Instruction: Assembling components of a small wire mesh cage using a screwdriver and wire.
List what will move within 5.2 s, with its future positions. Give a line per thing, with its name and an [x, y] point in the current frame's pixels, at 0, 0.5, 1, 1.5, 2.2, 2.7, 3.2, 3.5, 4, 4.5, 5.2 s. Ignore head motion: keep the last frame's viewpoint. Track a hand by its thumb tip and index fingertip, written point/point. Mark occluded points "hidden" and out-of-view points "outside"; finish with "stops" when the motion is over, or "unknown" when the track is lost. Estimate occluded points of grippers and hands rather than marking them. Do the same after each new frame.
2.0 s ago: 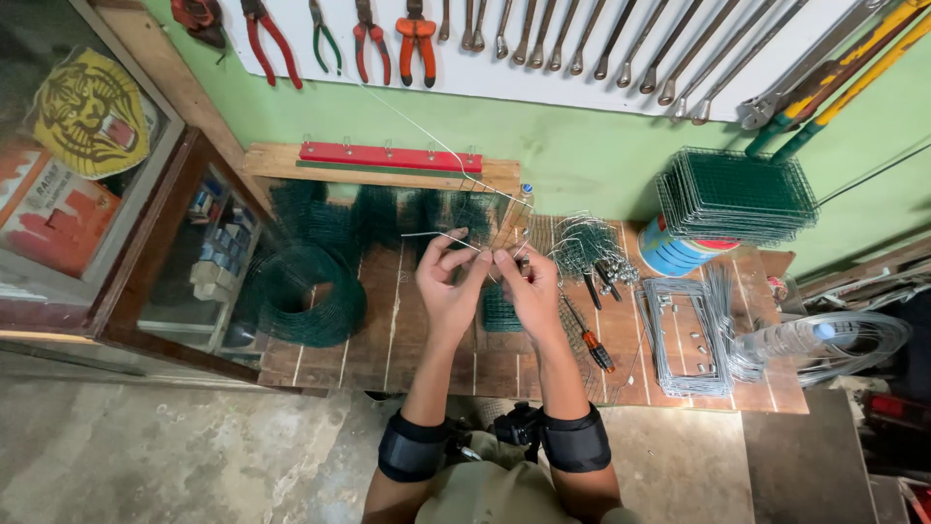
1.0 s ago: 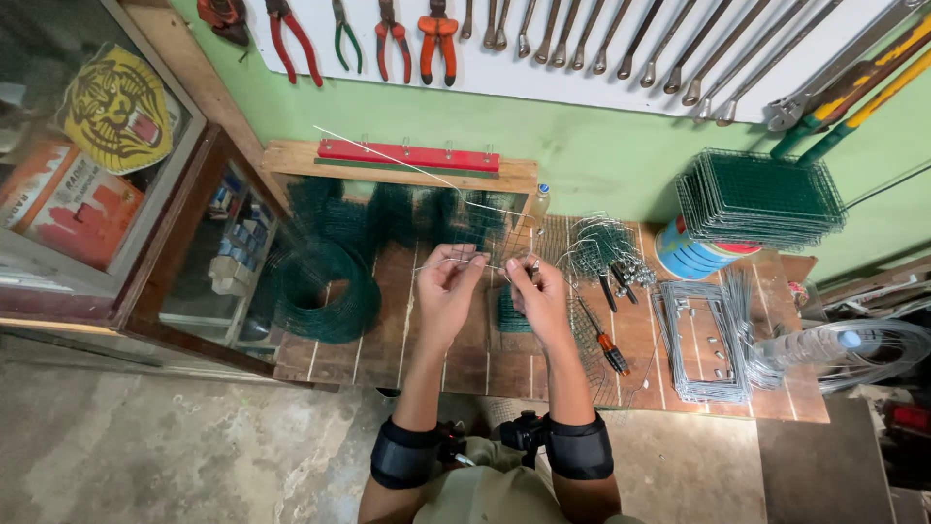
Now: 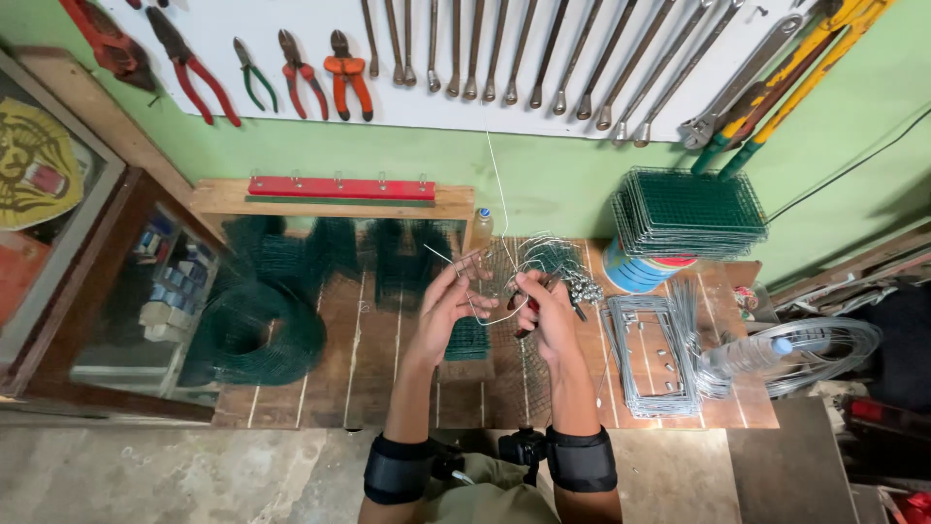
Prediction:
bent wire with small mesh panel: [492, 284] [531, 279] [549, 285] [540, 281] [501, 288] [479, 278] [459, 278] [464, 276] [483, 281] [494, 273] [472, 273]
screwdriver with orange and black handle: [553, 363] [553, 363] [553, 363] [553, 363] [556, 338] [562, 286] [539, 286] [551, 285] [575, 293] [589, 288] [566, 286]
red-handled needle-nose pliers: [525, 311] [568, 307] [581, 355] [589, 365] stops
left hand: [463, 273]/[478, 253] [521, 269]/[527, 226] [548, 274]/[546, 237] [536, 266]/[542, 262] [501, 268]/[508, 252] [485, 269]/[485, 251] [468, 267]/[468, 247] [472, 268]/[475, 250] [489, 269]/[495, 252] [500, 264]/[507, 246] [475, 261]/[486, 247]
right hand: [522, 276]/[530, 286] [547, 280]/[548, 285] [561, 332]/[558, 329] [547, 359]/[556, 345] [558, 345]/[556, 348] [585, 312]/[567, 288] [559, 313]/[547, 287] [583, 290]/[554, 277] [598, 300]/[558, 277] [611, 293]/[569, 270] [583, 320]/[545, 267]

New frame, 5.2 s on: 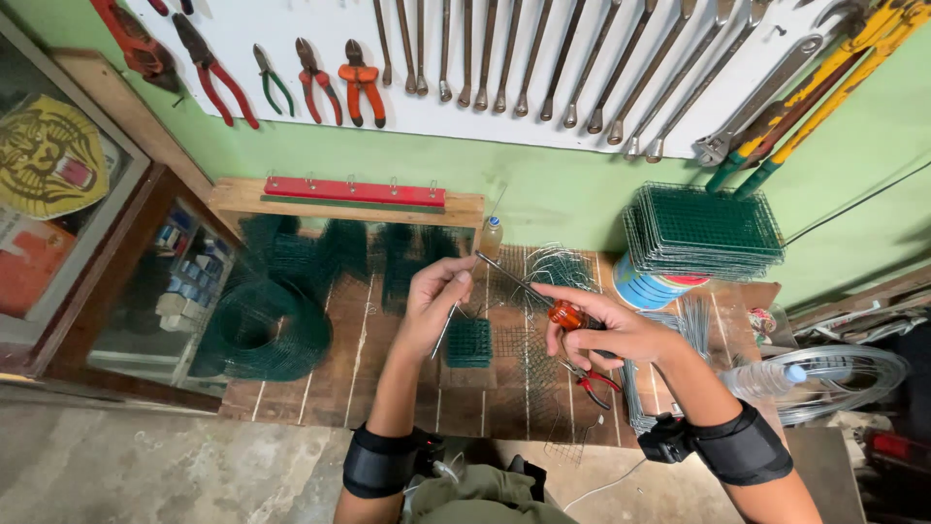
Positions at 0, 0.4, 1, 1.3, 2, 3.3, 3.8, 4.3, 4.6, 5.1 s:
bent wire with small mesh panel: [463, 288] [440, 291] [408, 305] [410, 306] [428, 305] [418, 315] stops
screwdriver with orange and black handle: [554, 307] [534, 311] [497, 325] [499, 324] [517, 323] [512, 327] [511, 328] [503, 341] [509, 336] [498, 320]
left hand: [466, 276]/[478, 263] [447, 280]/[461, 264] [413, 290]/[416, 290] [413, 293]/[424, 286] [432, 297]/[445, 281] [433, 303]/[440, 294] [432, 307]/[437, 299] [429, 304]/[433, 299] [431, 306]/[433, 300] [427, 298]/[431, 298]
right hand: [570, 343]/[535, 286] [548, 332]/[517, 291] [505, 352]/[476, 306] [509, 347]/[480, 304] [532, 341]/[502, 303] [530, 330]/[496, 308] [524, 334]/[495, 309] [514, 343]/[480, 315] [520, 340]/[488, 311] [501, 337]/[482, 303]

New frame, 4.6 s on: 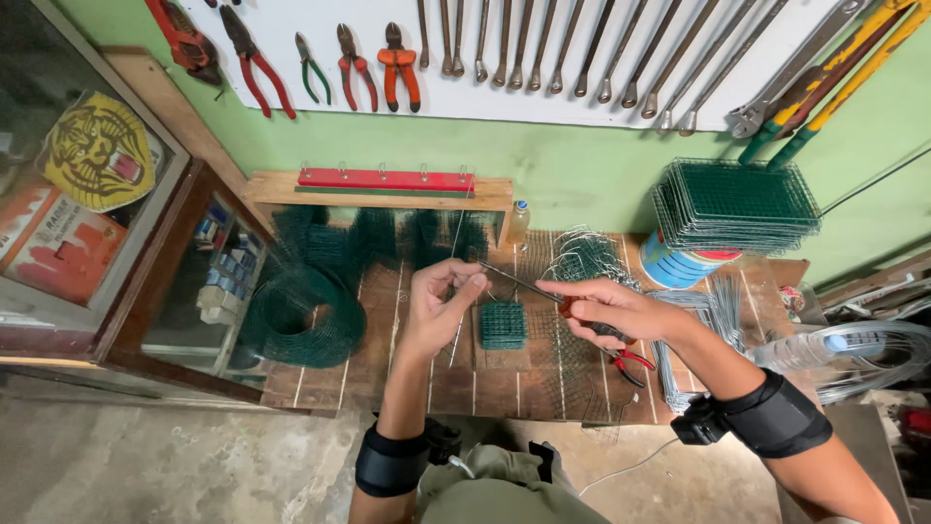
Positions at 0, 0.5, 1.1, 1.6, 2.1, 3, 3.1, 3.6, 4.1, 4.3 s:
screwdriver with orange and black handle: [561, 304] [548, 291] [554, 303] [545, 293] [541, 279] [552, 300] [555, 298] [561, 293] [561, 301] [564, 303]
right hand: [574, 307]/[537, 282] [552, 307]/[531, 275] [565, 318]/[531, 284] [551, 308]/[527, 279] [547, 294]/[523, 275] [559, 312]/[525, 283] [562, 312]/[530, 283] [569, 307]/[539, 276] stops

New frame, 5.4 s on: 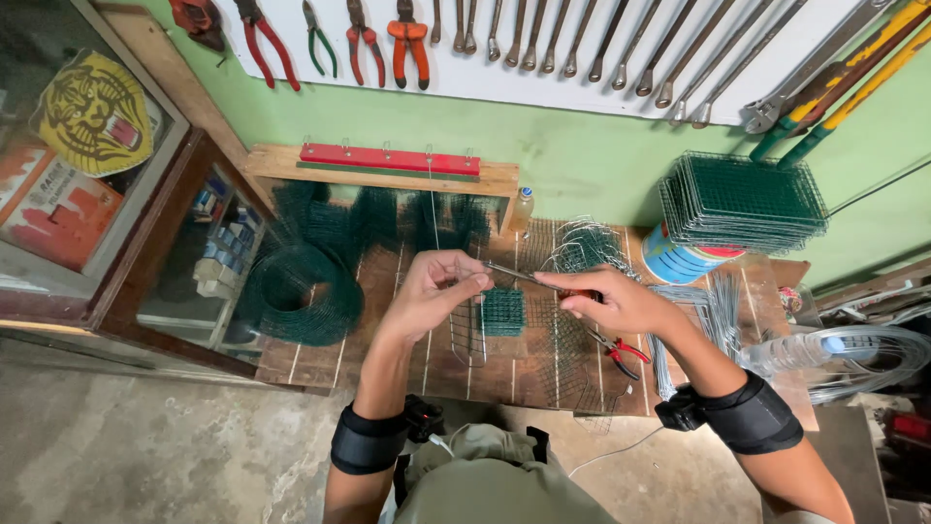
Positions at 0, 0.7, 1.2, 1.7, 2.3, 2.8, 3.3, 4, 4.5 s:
bent wire with small mesh panel: [471, 301] [475, 301] [478, 306] [478, 307] [483, 308] [489, 312] [493, 307] [483, 301] [496, 277]
screwdriver with orange and black handle: [557, 287] [560, 290] [559, 280] [559, 282] [560, 280] [564, 266] [566, 256] [562, 249] [555, 252]
left hand: [484, 280]/[487, 278] [481, 285]/[486, 275] [489, 286]/[485, 287] [489, 291]/[485, 294] [489, 288]/[487, 286] [498, 293]/[499, 292] [502, 288]/[502, 284] [490, 284]/[490, 263] [506, 267]/[496, 228]
right hand: [564, 305]/[535, 274] [569, 309]/[536, 279] [566, 303]/[536, 272] [569, 304]/[540, 276] [556, 300]/[532, 268] [561, 282]/[535, 267] [552, 267]/[533, 258] [566, 258]/[544, 250] [520, 257]/[510, 252]

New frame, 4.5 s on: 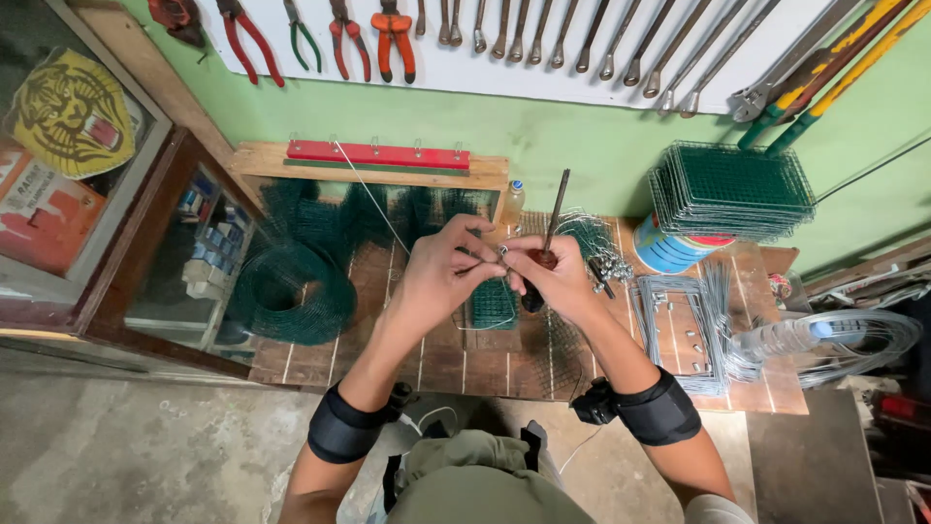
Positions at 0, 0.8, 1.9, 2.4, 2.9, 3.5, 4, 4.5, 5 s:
bent wire with small mesh panel: [487, 277] [495, 264] [549, 272] [568, 277] [572, 282] [575, 286] [568, 286] stops
screwdriver with orange and black handle: [545, 250] [552, 261] [588, 330] stops
red-handled needle-nose pliers: [612, 344] [612, 344] [617, 334] [726, 269] [805, 273] [866, 274] [839, 273] [627, 337] [665, 351]
left hand: [497, 266]/[487, 227] [482, 260]/[485, 237] [560, 276]/[546, 238] [582, 280]/[580, 250] [588, 284]/[585, 254] [582, 286]/[578, 253] [580, 285]/[571, 252] [587, 297]/[556, 251] [595, 292]/[578, 251]
right hand: [511, 256]/[501, 251] [543, 247]/[531, 247] [604, 345]/[607, 326] [620, 291]/[612, 273] [636, 287]/[635, 268] [639, 282]/[641, 269] [636, 287]/[633, 260] [598, 350]/[608, 330] [551, 354]/[567, 329]

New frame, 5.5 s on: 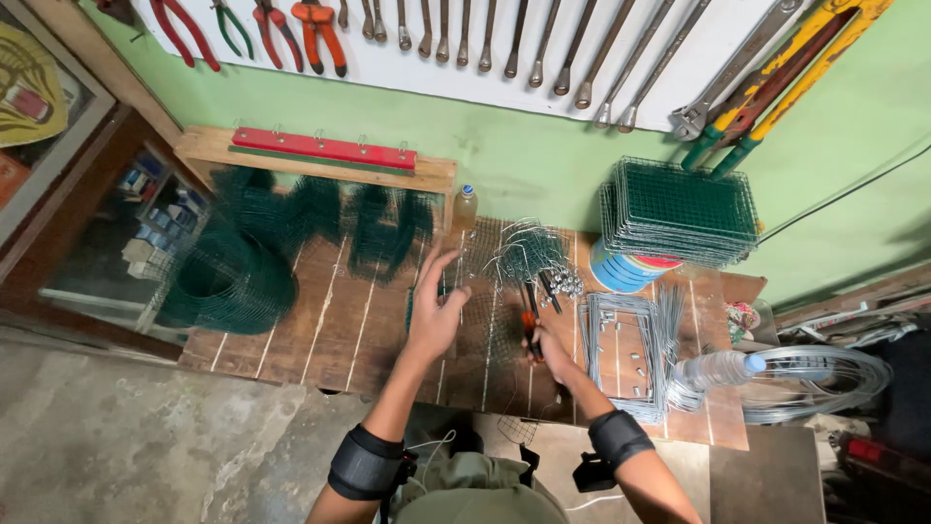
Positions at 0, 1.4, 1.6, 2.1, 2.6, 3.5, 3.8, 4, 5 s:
bent wire with small mesh panel: [460, 284] [467, 309] [470, 314] [467, 310] [465, 314] [474, 337] [482, 341] [485, 335] [502, 321]
screwdriver with orange and black handle: [528, 317] [556, 320] [568, 326] [563, 337] [538, 341] [528, 331] [530, 321] [528, 318] [568, 305]
left hand: [463, 289]/[458, 251] [461, 304]/[480, 264] [463, 306]/[483, 266] [473, 312]/[483, 270] [465, 295]/[474, 277] [483, 315]/[491, 317] [491, 313]/[500, 315] [493, 307]/[501, 307] [512, 309]/[509, 286]
right hand: [535, 337]/[529, 323] [573, 323]/[574, 294] [582, 328]/[584, 292] [584, 332]/[580, 291] [565, 335]/[553, 314] [549, 326]/[542, 321] [544, 317]/[542, 307] [535, 314]/[537, 302] [537, 301]/[542, 295]

